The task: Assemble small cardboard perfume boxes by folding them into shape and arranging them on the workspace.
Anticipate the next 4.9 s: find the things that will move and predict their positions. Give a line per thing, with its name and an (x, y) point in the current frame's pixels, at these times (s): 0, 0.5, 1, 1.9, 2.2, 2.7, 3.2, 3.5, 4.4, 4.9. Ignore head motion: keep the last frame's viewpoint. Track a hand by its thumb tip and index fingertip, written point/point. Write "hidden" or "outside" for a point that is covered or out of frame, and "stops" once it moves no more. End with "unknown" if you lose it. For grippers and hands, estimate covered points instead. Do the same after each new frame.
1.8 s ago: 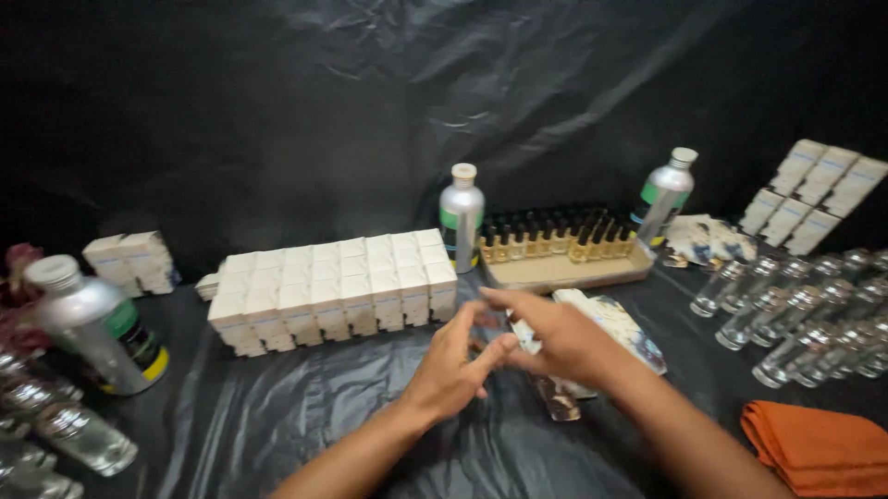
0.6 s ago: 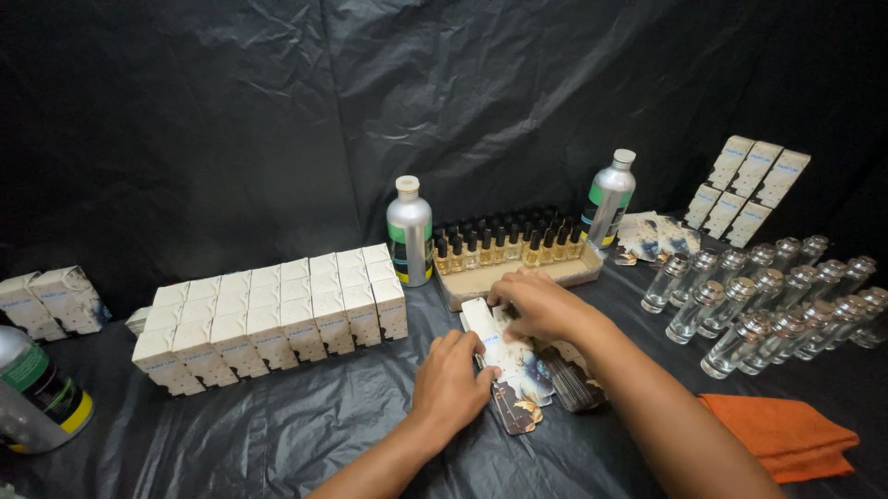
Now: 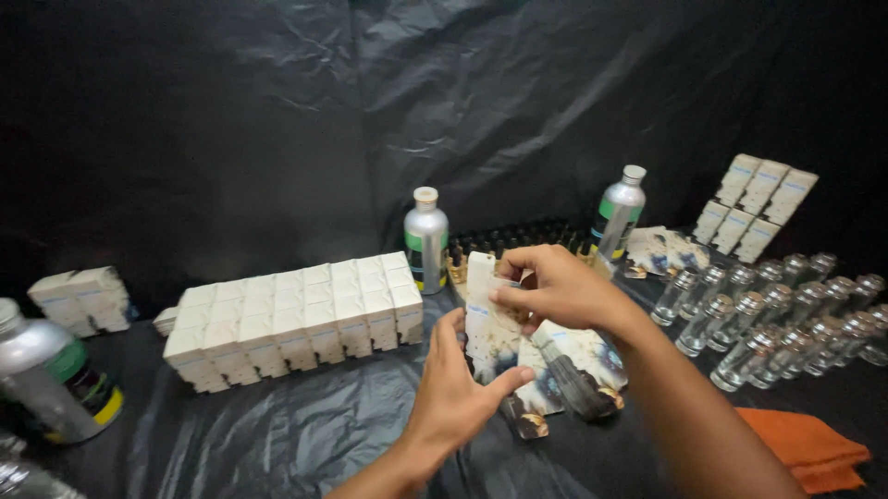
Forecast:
printed cardboard perfume box: (494, 330) (363, 355) (318, 354) (309, 346) (319, 335) (321, 349) (311, 323) (314, 342) (336, 355) (341, 368)
left hand: (529, 369)/(463, 313) (404, 403)/(375, 320) (339, 360)/(346, 330) (313, 344)/(306, 335) (302, 336)/(294, 334) (315, 341)/(312, 338) (299, 331)/(303, 337) (311, 338)/(306, 334) (349, 392)/(337, 344) (358, 395)/(347, 352)
right hand: (492, 295)/(512, 297) (374, 358)/(362, 317) (330, 338)/(341, 280) (330, 331)/(332, 324) (340, 316)/(355, 314) (345, 320)/(352, 324) (318, 327)/(348, 325) (343, 333)/(358, 268) (372, 253)/(354, 264) (344, 305)/(345, 307)

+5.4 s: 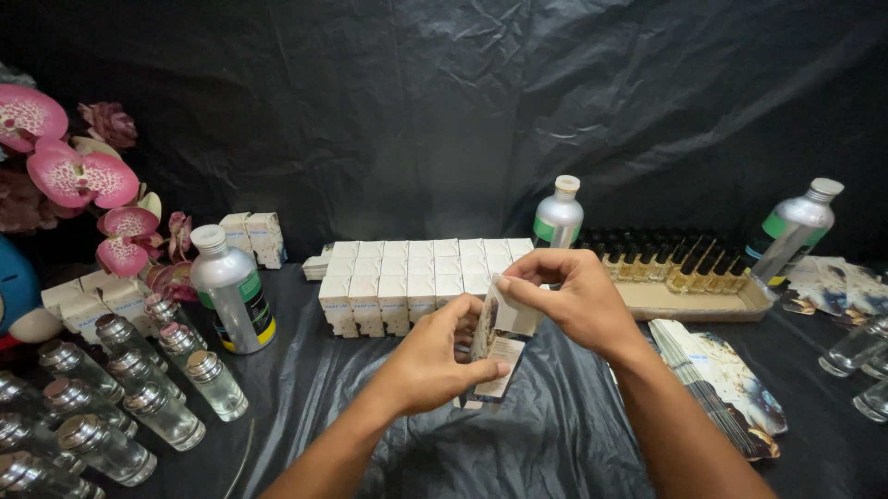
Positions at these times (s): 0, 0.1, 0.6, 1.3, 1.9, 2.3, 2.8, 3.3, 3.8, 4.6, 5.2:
printed cardboard perfume box: (498, 341) (497, 342) (499, 344) (499, 346) (501, 346) (499, 343) (475, 310) (489, 345) (497, 356) stops
left hand: (509, 369)/(498, 330) (508, 367)/(498, 328) (508, 370)/(500, 329) (510, 370)/(498, 331) (509, 372)/(501, 332) (508, 367)/(495, 332) (487, 312)/(399, 233) (488, 378)/(491, 335) (511, 384)/(500, 335) (518, 375)/(500, 334) (518, 379)/(499, 339)
right hand: (502, 283)/(502, 287) (515, 285)/(502, 281) (519, 288)/(502, 285) (499, 285)/(501, 292) (510, 288)/(503, 288) (508, 280)/(504, 288) (500, 336)/(491, 304) (519, 269)/(505, 277) (502, 288)/(500, 288) (524, 289)/(498, 281) (499, 289)/(499, 292)

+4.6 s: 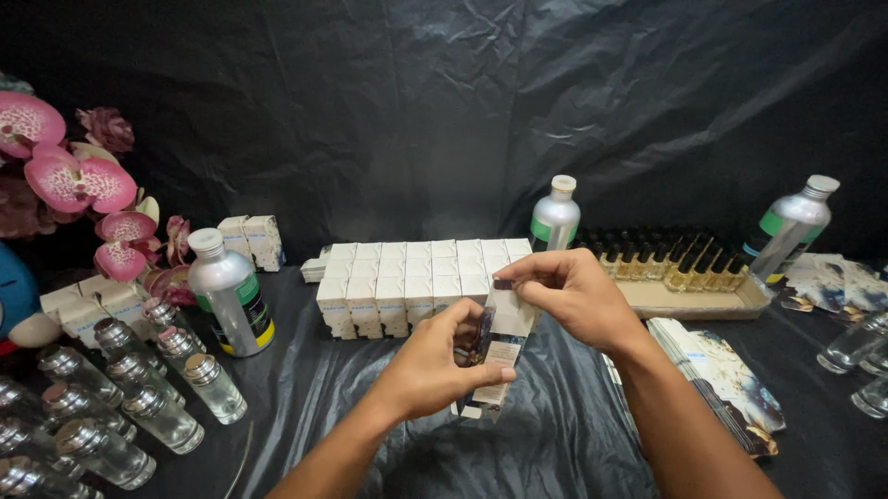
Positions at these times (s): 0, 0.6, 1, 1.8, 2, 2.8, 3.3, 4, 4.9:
printed cardboard perfume box: (495, 352) (496, 355) (495, 354) (495, 353) (495, 353) (483, 335) (484, 341) (481, 337) (575, 352)
left hand: (514, 374)/(496, 333) (514, 378)/(495, 338) (513, 375)/(497, 336) (512, 375)/(493, 336) (513, 384)/(493, 336) (501, 345)/(488, 291) (500, 344)/(472, 290) (500, 328)/(468, 289) (580, 380)/(561, 346)
right hand: (520, 288)/(494, 281) (494, 289)/(495, 291) (504, 290)/(497, 288) (509, 301)/(495, 286) (513, 286)/(500, 284) (514, 275)/(505, 262) (497, 291)/(492, 281) (493, 324)/(484, 277) (580, 282)/(579, 271)

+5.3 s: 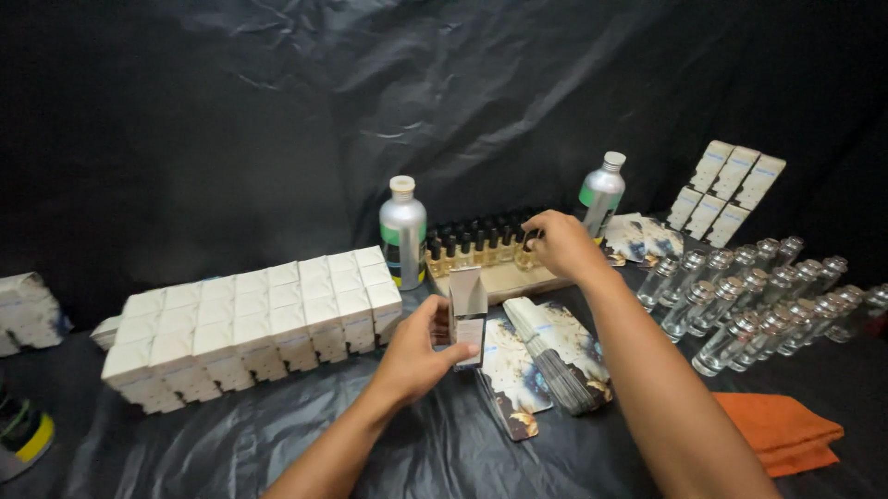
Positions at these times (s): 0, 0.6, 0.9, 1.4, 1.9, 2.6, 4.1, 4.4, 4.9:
printed cardboard perfume box: (469, 330) (465, 337) (423, 357) (328, 411) (319, 420) (321, 420) (303, 424) (303, 424) (308, 415)
small black-capped perfume bottle: (526, 254) (528, 254) (473, 245) (287, 395) hidden hidden hidden hidden hidden
left hand: (478, 352)/(460, 320) (474, 354)/(460, 325) (433, 375)/(415, 349) (336, 434)/(314, 396) (331, 442)/(304, 406) (333, 441)/(306, 410) (307, 428)/(289, 398) (310, 430)/(280, 395) (284, 418)/(289, 396)
right hand: (532, 242)/(526, 230) (533, 240)/(525, 242) (490, 224)/(487, 218) (325, 359)/(321, 354) (317, 401)/(300, 401) (320, 400)/(312, 406) (301, 400)/(294, 391) (302, 406)/(303, 407) (327, 406)/(298, 411)

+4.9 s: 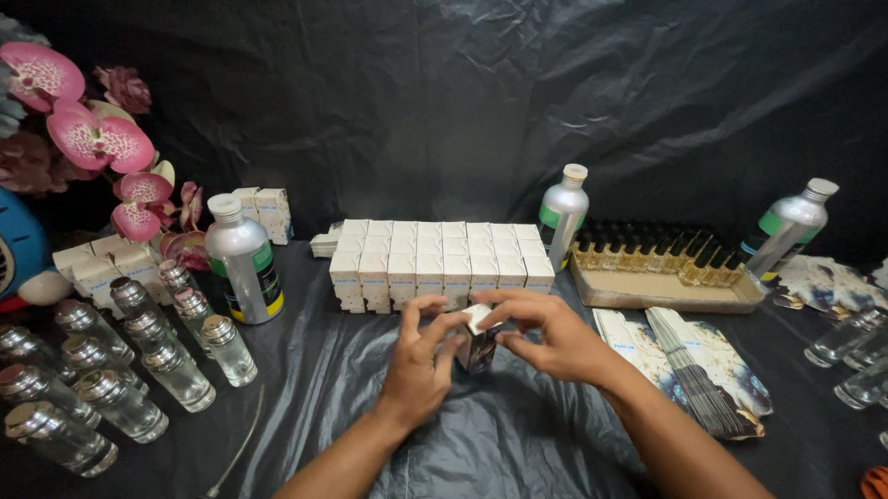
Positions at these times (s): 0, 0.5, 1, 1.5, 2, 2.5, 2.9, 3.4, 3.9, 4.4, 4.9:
printed cardboard perfume box: (477, 341) (469, 336) (349, 299) (340, 303) (345, 302) (342, 302) (344, 291) (344, 303) stops
printed cardboard perfume box: (637, 355) (637, 355) (637, 355) (637, 355) (637, 355) (637, 355) (637, 355) (637, 355) (637, 355) (637, 355) (659, 377)
left hand: (459, 337)/(468, 320) (461, 339)/(456, 296) (342, 306)/(339, 265) (334, 313)/(319, 267) (349, 315)/(329, 278) (352, 320)/(318, 268) (355, 318)/(348, 265) (419, 305)/(429, 298) (616, 363)/(618, 347) (632, 368)/(630, 351) (635, 372)/(628, 349)
right hand: (500, 336)/(480, 331) (498, 305)/(495, 313) (475, 301)/(472, 299) (412, 286)/(396, 266) (391, 295)/(364, 260) (393, 286)/(363, 261) (392, 292)/(363, 260) (435, 293)/(427, 288) (648, 347)/(643, 326) (646, 360)/(642, 325) (652, 360)/(645, 321)

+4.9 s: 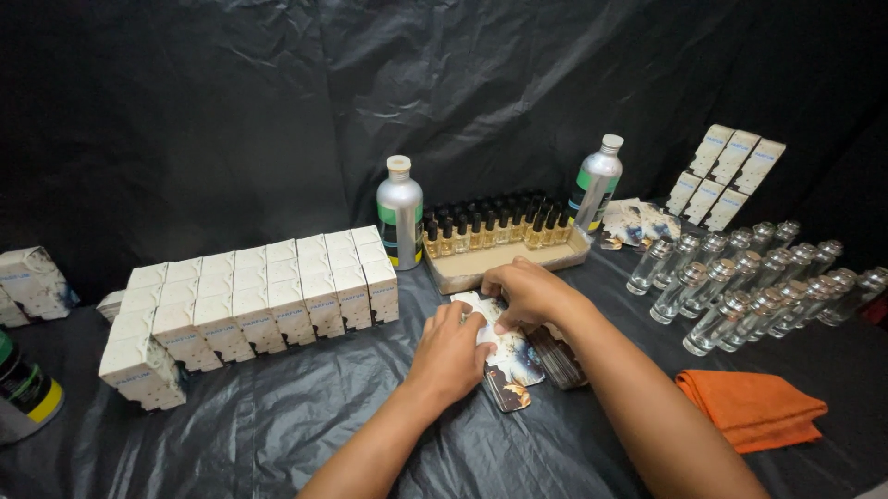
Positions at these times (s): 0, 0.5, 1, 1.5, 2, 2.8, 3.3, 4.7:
printed cardboard perfume box: (509, 349) (498, 326) (479, 290) (410, 297) (389, 295) (378, 277) (382, 279) (359, 291)
left hand: (490, 350)/(481, 329) (497, 343)/(477, 308) (511, 326)/(456, 275) (431, 320)/(419, 281) (393, 293)/(381, 307) (368, 288)/(367, 300) (365, 288)/(369, 290) (332, 296)/(325, 276)
right hand: (502, 335)/(491, 298) (496, 299)/(497, 288) (467, 250)/(488, 260) (421, 292)/(437, 230) (387, 300)/(400, 261) (375, 298)/(379, 261) (392, 291)/(408, 266) (392, 291)/(413, 236)

